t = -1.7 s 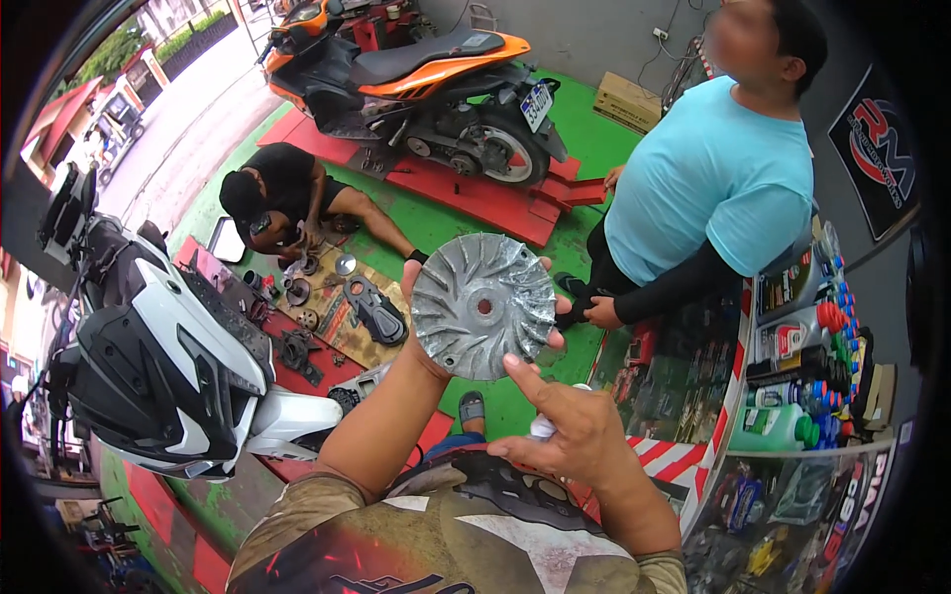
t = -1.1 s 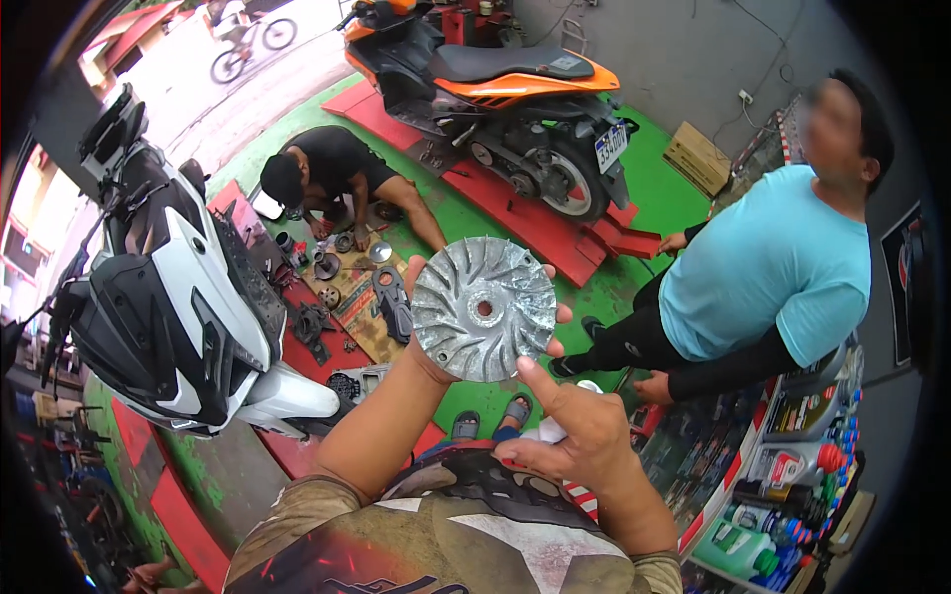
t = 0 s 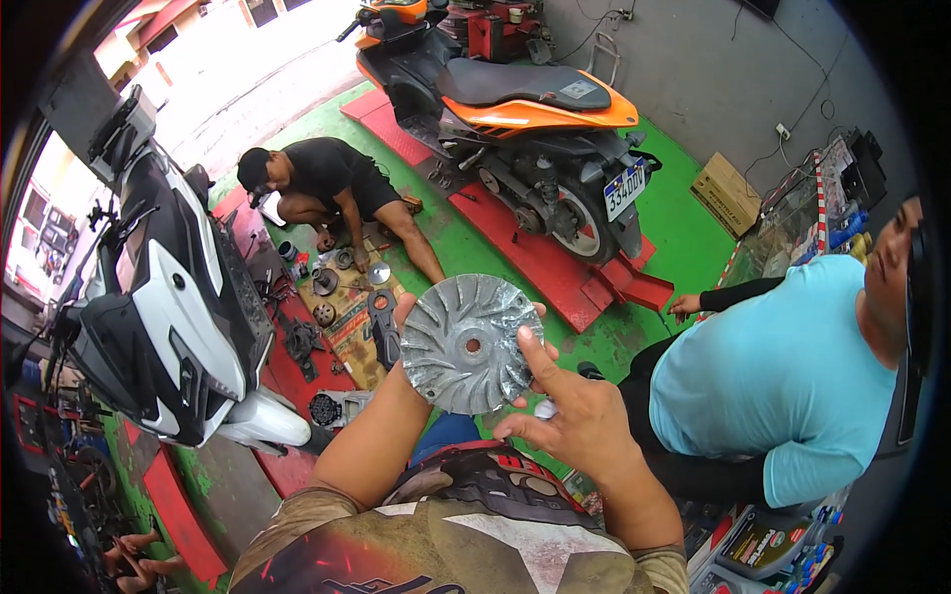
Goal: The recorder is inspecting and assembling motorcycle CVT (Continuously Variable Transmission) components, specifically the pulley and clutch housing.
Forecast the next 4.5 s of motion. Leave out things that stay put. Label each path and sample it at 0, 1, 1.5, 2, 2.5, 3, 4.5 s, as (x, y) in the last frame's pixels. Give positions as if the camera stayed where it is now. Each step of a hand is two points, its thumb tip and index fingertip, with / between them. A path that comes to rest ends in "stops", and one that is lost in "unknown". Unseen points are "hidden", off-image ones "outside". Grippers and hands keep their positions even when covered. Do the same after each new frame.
finned metal pulley face: (473, 345) (440, 182) (468, 149) (490, 191) (428, 179) (423, 195) (540, 266)
white rag: (545, 408) (435, 122) (481, 105) (548, 173) (522, 233) (530, 274) (558, 266)
left hand: (401, 287)/(527, 292) (398, 156)/(474, 167) (431, 122)/(491, 136) (471, 170)/(498, 188) (409, 163)/(439, 178) (412, 176)/(433, 195) (465, 221)/(455, 229)
right hand: (497, 439)/(529, 329) (439, 222)/(461, 147) (471, 183)/(467, 133) (542, 206)/(542, 195) (544, 261)/(542, 251) (557, 291)/(562, 293) (565, 274)/(559, 274)

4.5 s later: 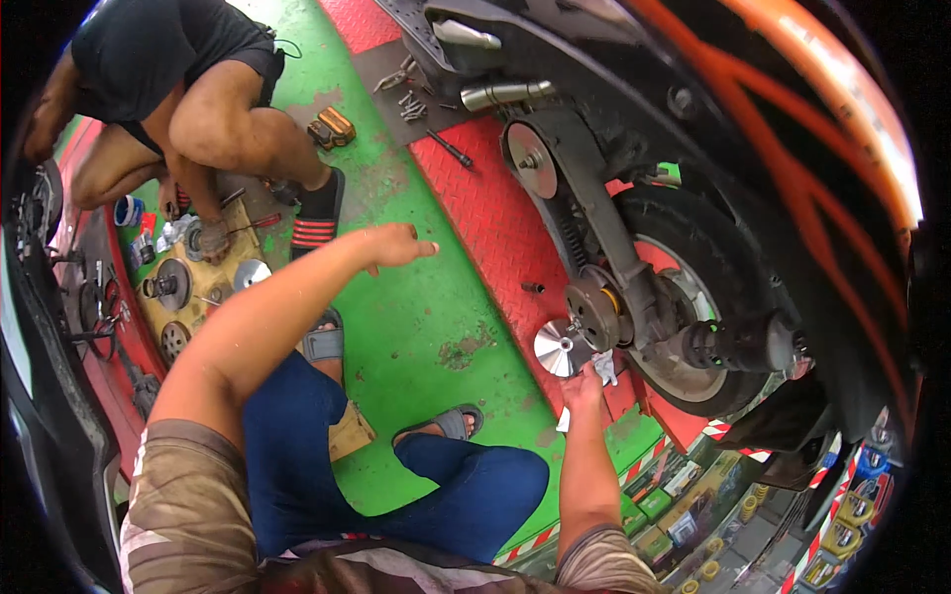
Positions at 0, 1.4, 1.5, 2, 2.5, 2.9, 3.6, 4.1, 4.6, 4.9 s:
white rag: (597, 374) (593, 400) stops
yellow and black impact wrench: hidden (132, 177) (132, 177) (132, 177) (132, 177) (242, 302) (283, 259) (267, 297) (259, 343) (281, 345)
black CVT cover: (271, 372) (271, 372) (271, 372) (271, 372) (271, 372) (278, 383) (280, 381) (279, 386) (274, 390) (267, 399)
left hand: (442, 247)/(414, 242) (381, 247)/(385, 237) (378, 243)/(373, 244) (283, 344)/(283, 341) (298, 403)/(295, 406) (297, 419)/(258, 415) (302, 403)/(256, 402) (306, 424)/(272, 424) (298, 428)/(262, 425) (285, 437)/(251, 434)
right hand: (593, 360)/(582, 353) (571, 376)/(583, 354) (538, 360)/(545, 330) (416, 314)/(422, 289) (376, 283)/(394, 254) (347, 240)/(385, 208) (355, 182)/(382, 175) (368, 211)/(391, 194) (390, 248)/(402, 229) (407, 257)/(417, 240)

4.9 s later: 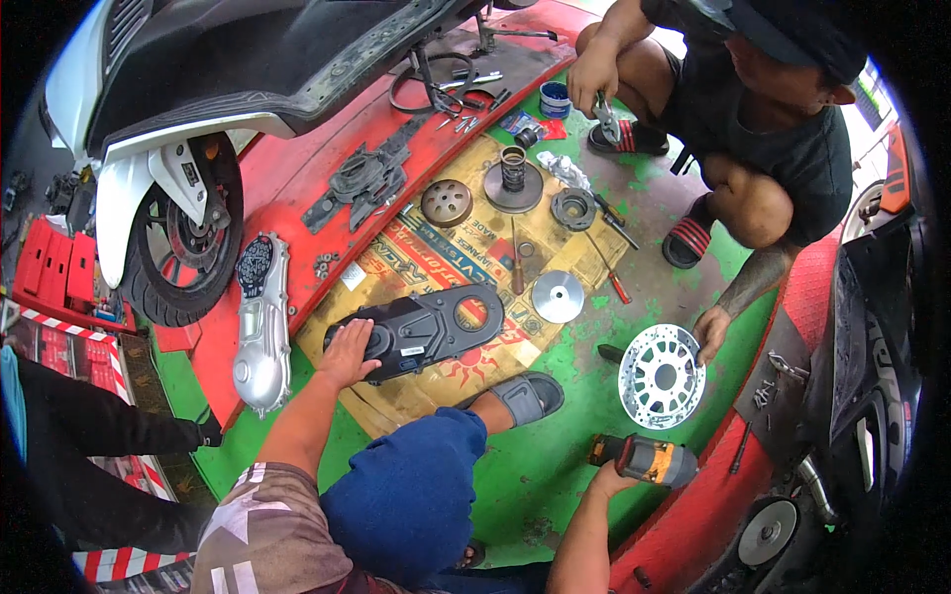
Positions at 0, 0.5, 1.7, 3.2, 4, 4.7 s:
yellow and black impact wrench: (648, 460) (642, 496) (732, 519) (642, 506) (781, 493) outside
perforated disc holder tool: (661, 376) (661, 376) (660, 369) (370, 456) (434, 529) (493, 583)
left hand: (382, 365)/(373, 320) (384, 361)/(373, 319) (628, 334)/(630, 332) (359, 430)/(376, 430) (412, 402)/(424, 405) (612, 588)/(626, 578)
right hand: (629, 450)/(648, 451) (623, 453)/(629, 456) (598, 455)/(601, 443) (620, 451)/(625, 453) (602, 451)/(606, 445) (563, 492)/(584, 496)

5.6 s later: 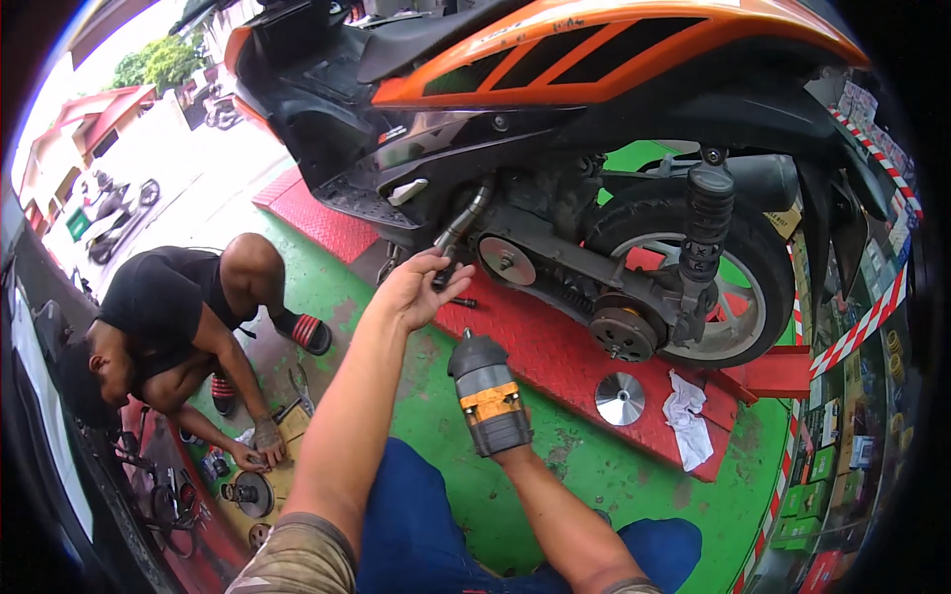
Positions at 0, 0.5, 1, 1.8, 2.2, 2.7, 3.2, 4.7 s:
yellow and black impact wrench: (489, 396) (494, 385) (501, 368) (467, 349) (464, 342) (474, 347) stops
short black impact socket: (443, 275) (464, 305) (476, 299) (498, 279) stops
left hand: (445, 260)/(449, 252) (469, 269)/(476, 267) (480, 273)/(494, 285) (504, 292)/(495, 302) (505, 286)/(496, 298) (508, 282)/(504, 292) (508, 300)/(489, 294) (497, 313)/(488, 292)
right hand: (464, 411)/(476, 388) (473, 402)/(483, 382) (472, 389)/(484, 370) (458, 360)/(482, 339) (454, 350)/(482, 330) (480, 359)/(495, 341) (475, 359)/(493, 343) (461, 351)/(482, 338)

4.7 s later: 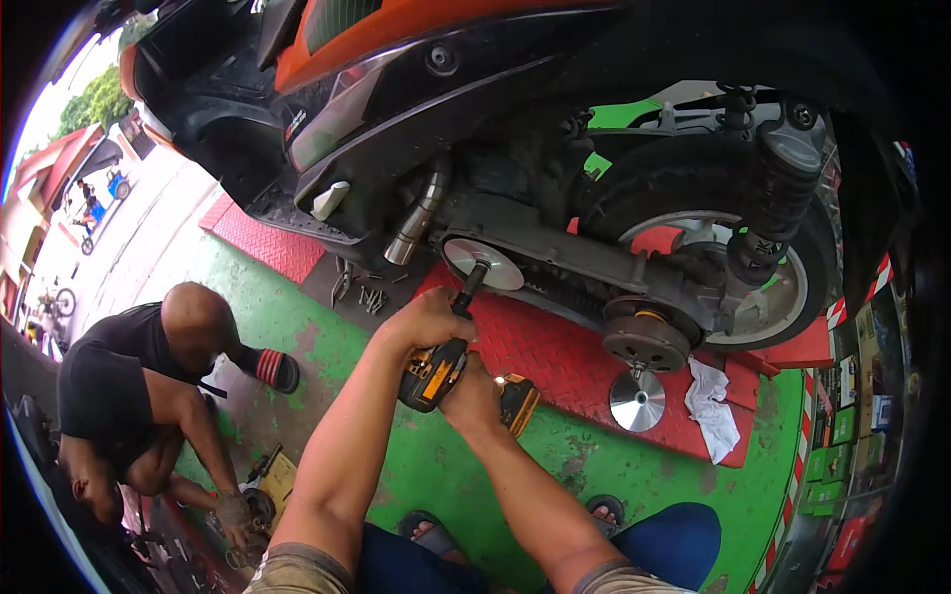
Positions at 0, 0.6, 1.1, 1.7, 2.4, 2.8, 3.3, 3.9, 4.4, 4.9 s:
yellow and black impact wrench: (449, 376) (448, 382) (467, 410) (474, 445) (502, 426) (597, 417) (717, 412) (701, 412) (726, 413) (726, 413)
short black impact socket: (471, 284) (467, 288) (468, 335) (473, 371) hidden hidden (467, 350) stops
small dark spacer washer: hidden hidden hidden hidden hidden hidden (482, 261) (478, 267) (477, 270) (461, 287)
left hand: (473, 336)/(457, 304) (481, 305)/(465, 309) (487, 306)/(480, 314) (487, 353)/(480, 359) (483, 336)/(469, 327) (489, 330)/(478, 319) (486, 296)/(454, 275) (492, 269)/(472, 258) (494, 267)/(476, 258) (477, 290)/(461, 278)
right hand: (439, 380)/(461, 360) (448, 388)/(466, 366) (479, 422)/(488, 396) (487, 457)/(492, 431) (517, 437)/(520, 412) (616, 430)/(618, 408) (722, 421)/(729, 407) (709, 436)/(721, 400) (572, 432)/(580, 384) (507, 279)/(515, 261)

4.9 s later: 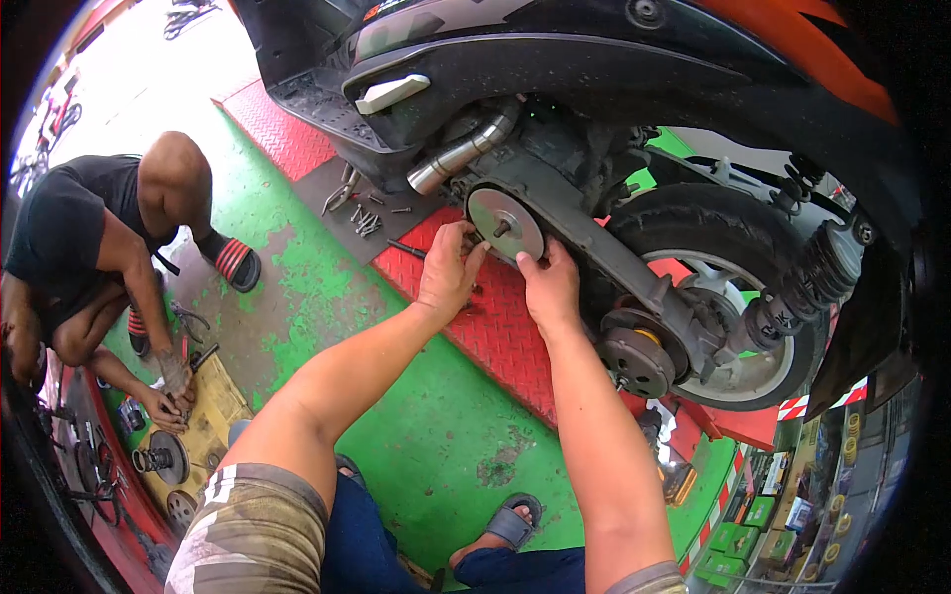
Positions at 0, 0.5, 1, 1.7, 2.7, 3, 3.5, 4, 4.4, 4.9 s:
smooth silver pulley face: (505, 226) (502, 227) (484, 247) (519, 387) (581, 412) (615, 428) (587, 470) (559, 463) (548, 450) (544, 448)
small dark spacer washer: (475, 241) (490, 311) (478, 321) (478, 321) hidden hidden hidden hidden hidden hidden
left hand: (485, 250)/(474, 232) (490, 327)/(491, 317) (444, 269)/(437, 269) (360, 250)/(360, 229) (593, 233)/(584, 207) (516, 275)/(498, 325) (476, 344)/(522, 351) (503, 456)/(495, 394) (489, 408)/(491, 403) (518, 436)/(490, 399)
right hand: (522, 250)/(533, 237) (527, 245)/(525, 240) (513, 259)/(513, 251) (570, 380)/(558, 374) (621, 407)/(610, 379) (651, 427)/(661, 403) (618, 484)/(618, 486) (601, 458)/(636, 419) (597, 460)/(595, 395) (607, 441)/(588, 406)

